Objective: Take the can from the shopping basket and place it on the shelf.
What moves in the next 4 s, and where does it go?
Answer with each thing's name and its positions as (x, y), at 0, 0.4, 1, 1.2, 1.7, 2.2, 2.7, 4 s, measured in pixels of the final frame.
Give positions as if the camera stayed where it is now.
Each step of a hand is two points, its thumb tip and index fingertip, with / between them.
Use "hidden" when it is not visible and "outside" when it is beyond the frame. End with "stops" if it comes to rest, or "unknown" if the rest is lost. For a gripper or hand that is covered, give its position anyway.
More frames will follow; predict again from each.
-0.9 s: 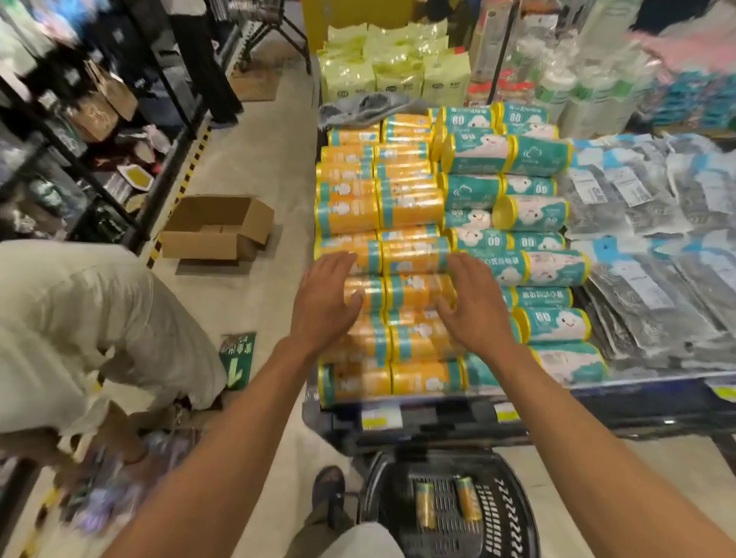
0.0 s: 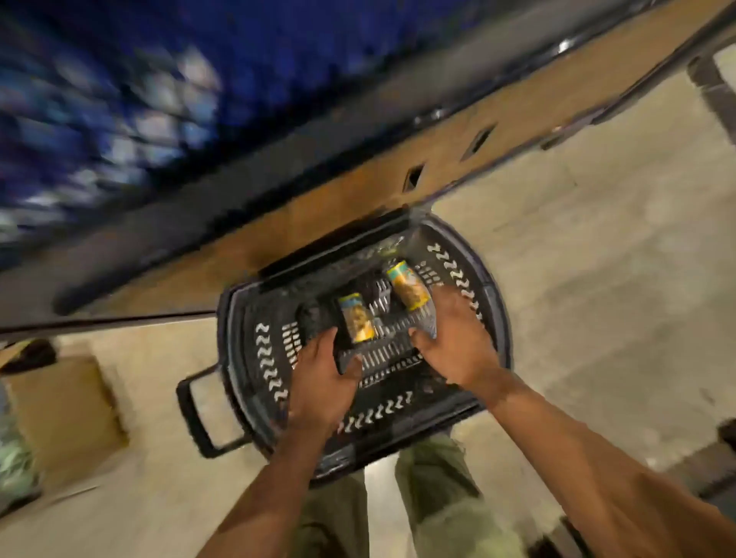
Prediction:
orange can with teal band: (358, 318) (358, 315) (350, 349) (337, 378) hidden hidden hidden hidden
orange can with teal band: (407, 285) (405, 287) (405, 332) (418, 360) hidden hidden hidden hidden
left hand: (361, 359)/(332, 335) (369, 326)/(349, 320) (361, 357)/(346, 345) (351, 383)/(331, 368) unknown
right hand: (414, 332)/(432, 292) (405, 307)/(423, 279) (398, 343)/(412, 330) (407, 375)/(422, 363) unknown

